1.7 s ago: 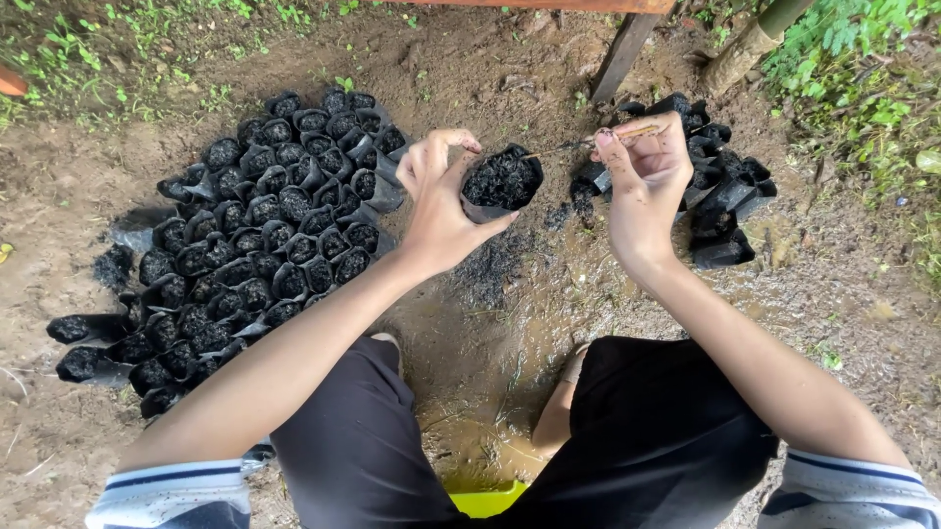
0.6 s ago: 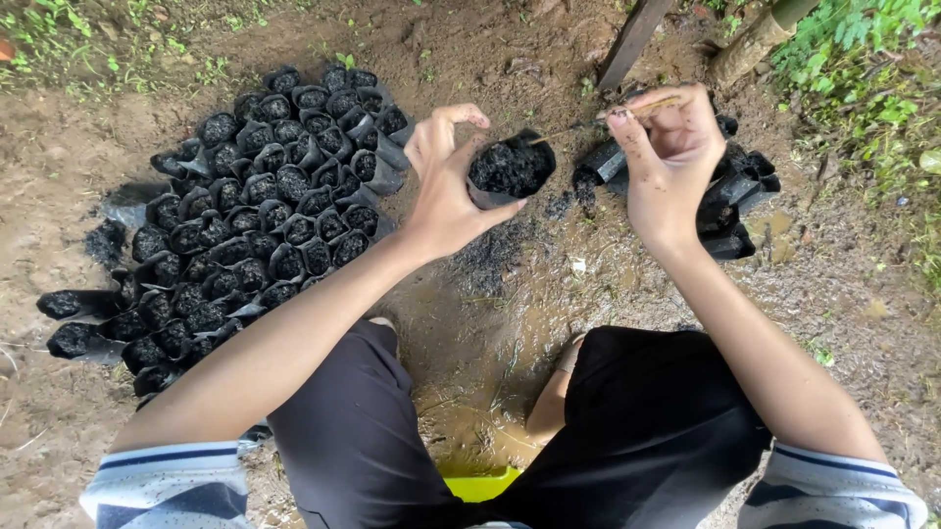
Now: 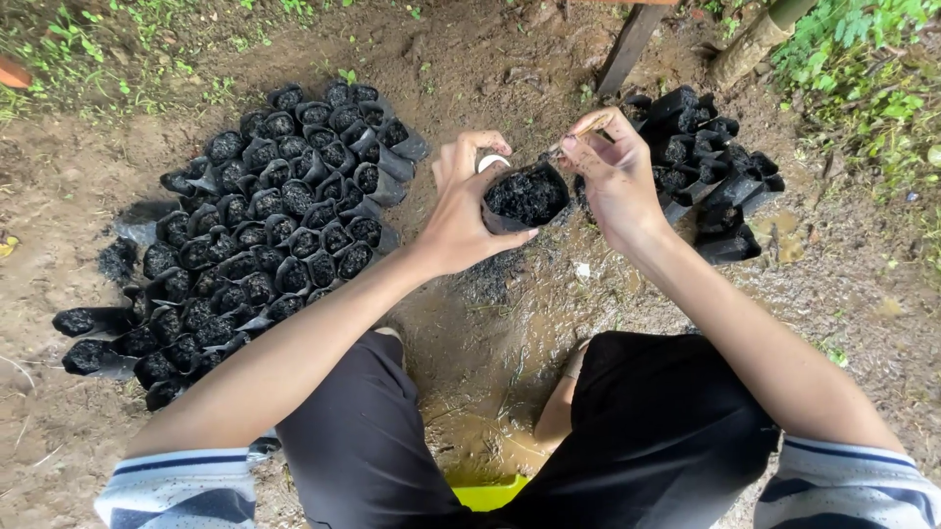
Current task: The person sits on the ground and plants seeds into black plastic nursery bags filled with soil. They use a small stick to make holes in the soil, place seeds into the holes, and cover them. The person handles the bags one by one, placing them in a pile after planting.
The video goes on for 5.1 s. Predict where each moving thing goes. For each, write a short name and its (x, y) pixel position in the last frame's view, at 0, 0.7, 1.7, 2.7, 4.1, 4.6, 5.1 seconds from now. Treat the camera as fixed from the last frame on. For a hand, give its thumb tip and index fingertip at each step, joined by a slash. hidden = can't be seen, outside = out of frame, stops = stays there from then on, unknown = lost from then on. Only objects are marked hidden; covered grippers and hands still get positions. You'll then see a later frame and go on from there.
black soil-filled nursery bag: (525, 198) (522, 193) (521, 192) (512, 191) (499, 145) (500, 179) (502, 178)
thin wooden stick: (559, 148) (565, 142) (564, 150) (551, 154) (530, 83) (504, 97) (503, 103)
left hand: (535, 230)/(519, 181) (535, 225)/(515, 169) (531, 225)/(513, 173) (531, 220)/(511, 178) (528, 184)/(483, 148) (529, 257)/(520, 129) (534, 242)/(512, 130)
right hand: (567, 142)/(574, 133) (583, 125)/(593, 116) (577, 133)/(582, 120) (541, 167)/(537, 150) (489, 224)/(523, 167) (506, 254)/(502, 141) (506, 246)/(496, 181)

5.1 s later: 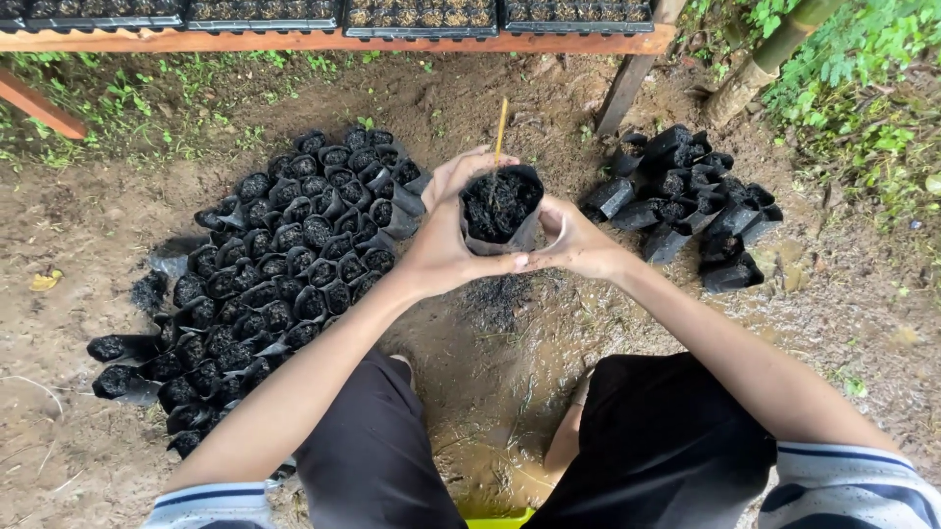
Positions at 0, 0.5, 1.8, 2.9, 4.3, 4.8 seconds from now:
black soil-filled nursery bag: (501, 209) (492, 212) (486, 209) (493, 208) (517, 234) (514, 228)
thin wooden stick: (500, 144) (488, 153) (484, 148) (496, 148) (564, 193) (582, 167)
left hand: (530, 263)/(508, 167) (518, 251)/(493, 170) (507, 245)/(495, 196) (516, 246)/(490, 174) (523, 265)/(506, 221) (523, 259)/(503, 214)
right hand: (506, 270)/(497, 212) (524, 260)/(510, 171) (501, 267)/(511, 147) (499, 277)/(518, 153) (585, 172)/(600, 164) (593, 153)/(607, 145)

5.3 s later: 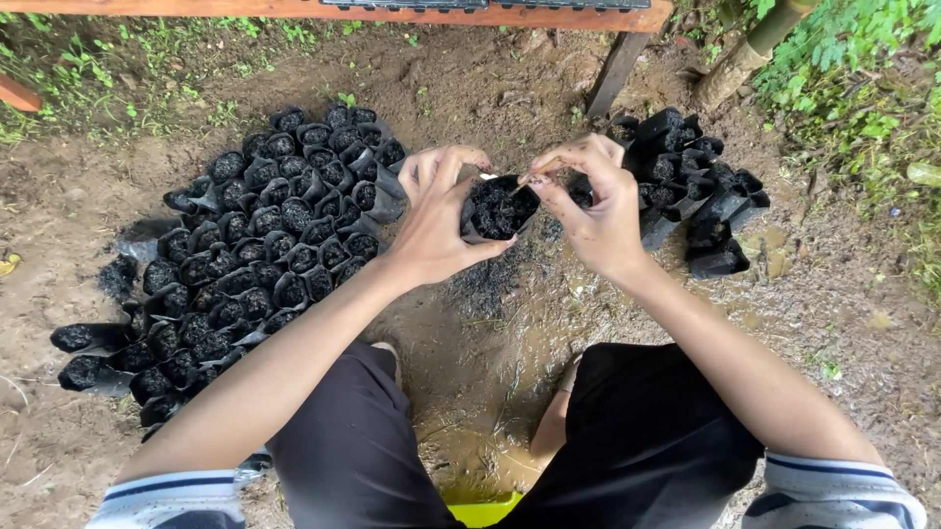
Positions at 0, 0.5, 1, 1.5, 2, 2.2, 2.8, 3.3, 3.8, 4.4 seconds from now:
black soil-filled nursery bag: (500, 209) (497, 205) (495, 206) (501, 210) (503, 212) (508, 225) (508, 215) (514, 226) (522, 234) (515, 225)
thin wooden stick: (535, 176) (567, 159) (547, 177) (562, 166) (554, 178) (556, 179) (559, 184) (586, 171) (550, 175) (574, 178)
left hand: (509, 241)/(486, 201) (505, 238)/(485, 193) (504, 235)/(485, 190) (506, 242)/(488, 199) (506, 245)/(488, 203) (515, 257)/(499, 208) (520, 246)/(491, 211) (529, 254)/(500, 211) (535, 260)/(507, 224) (530, 252)/(501, 214)
right hand: (537, 177)/(539, 166) (598, 135)/(613, 124) (589, 145)/(596, 134) (612, 127)/(620, 113) (589, 141)/(596, 128) (586, 147)/(597, 133) (573, 159)/(594, 145) (606, 151)/(632, 135) (545, 177)/(554, 169) (585, 160)/(601, 156)

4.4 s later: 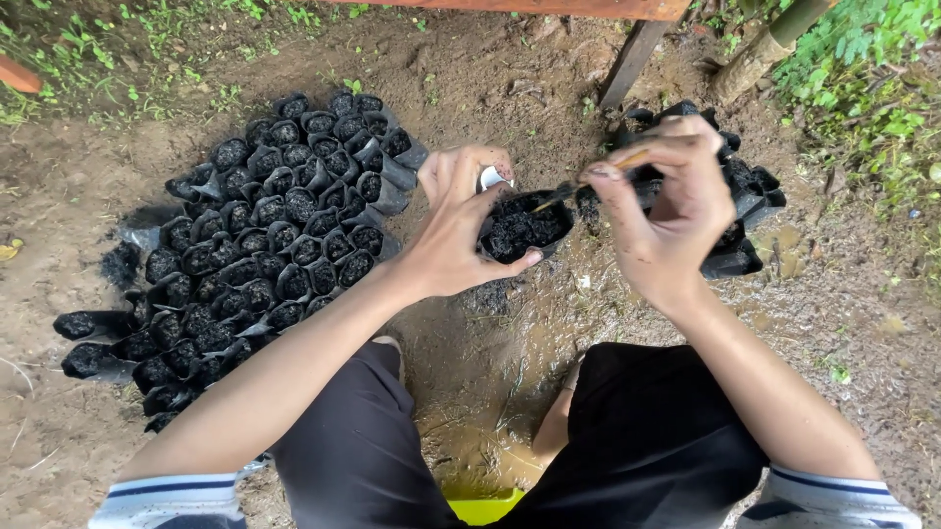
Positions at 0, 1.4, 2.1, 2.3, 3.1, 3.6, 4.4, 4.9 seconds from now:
black soil-filled nursery bag: (525, 226) (504, 207) (513, 209) (513, 205) (525, 215) (514, 223) (481, 228) (433, 220)
thin wooden stick: (588, 179) hidden (472, 277) stops
left hand: (540, 255)/(510, 214) (522, 232)/(497, 190) (528, 233)/(506, 194) (535, 223)/(512, 178) (489, 207)/(471, 216) (482, 217)/(477, 218) (466, 203)/(458, 217) (416, 213)/(407, 221)
right hand: (602, 163)/(620, 159) (571, 191)/(569, 155) (558, 201)/(543, 217) (561, 192)/(552, 205) (568, 192)/(565, 203) (558, 200)/(553, 210) (513, 221)/(516, 226) (456, 211)/(463, 218)

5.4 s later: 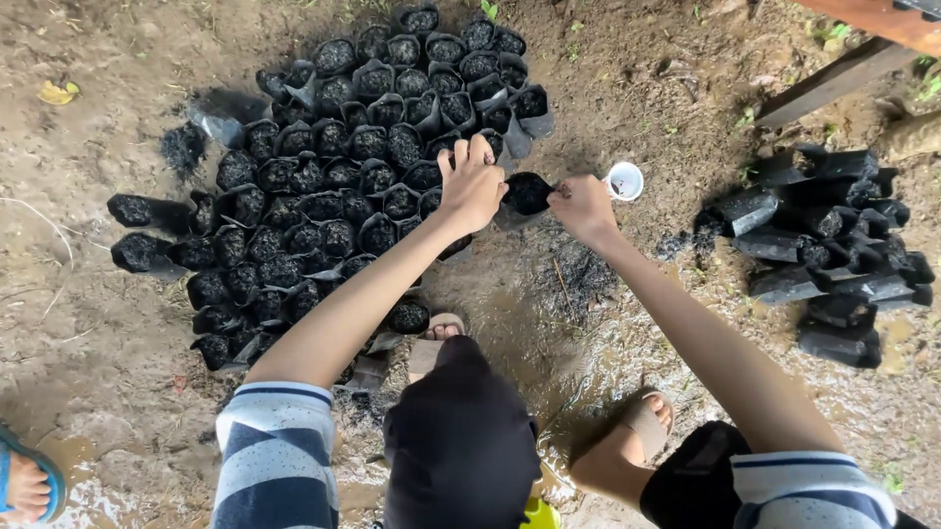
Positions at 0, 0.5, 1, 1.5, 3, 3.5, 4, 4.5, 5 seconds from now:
black soil-filled nursery bag: (523, 198) (497, 186) (495, 191) (502, 194) stops
left hand: (506, 186)/(493, 190) (472, 185)/(466, 192) (473, 189)/(468, 193) (480, 192)/(471, 185) (488, 198)/(505, 170) (510, 183)/(523, 160) (619, 197)/(623, 169) (716, 259)/(695, 237) (729, 295)/(752, 276)
right hand: (555, 198)/(560, 216) (514, 177)/(524, 190) (510, 173)/(516, 185) (530, 176)/(540, 185) (519, 203)/(529, 165) (526, 197)/(527, 173) (642, 182)/(639, 167) (707, 258)/(710, 243) (805, 298)/(807, 302)

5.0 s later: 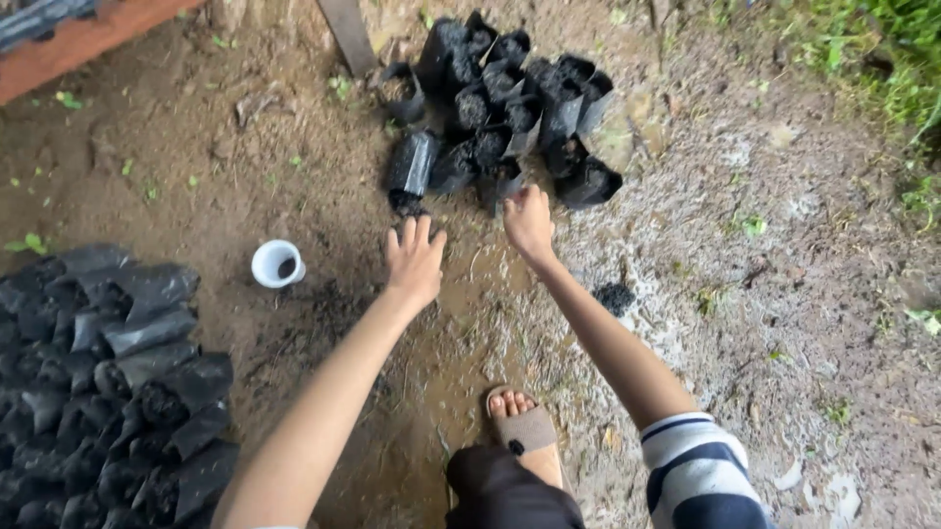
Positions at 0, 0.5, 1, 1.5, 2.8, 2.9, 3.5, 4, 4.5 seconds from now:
black soil-filled nursery bag: (594, 100) (594, 100) (594, 100) (594, 100) (592, 106) (595, 107) (625, 107) (426, 298) outside
left hand: (439, 274)/(442, 237) (462, 230)/(457, 203) (518, 211)/(520, 197) (540, 245)/(547, 241) (547, 224)/(545, 214) (542, 228)/(539, 219) (481, 263)/(480, 257) (430, 348)/(381, 251) outside/(214, 445)
right hand: (508, 202)/(518, 197) (516, 194)/(525, 200) (590, 218)/(590, 225) (602, 192)/(601, 206) (608, 113)/(618, 120) (612, 116)/(611, 124) (652, 97)/(661, 103) (464, 241)/(479, 244) outside

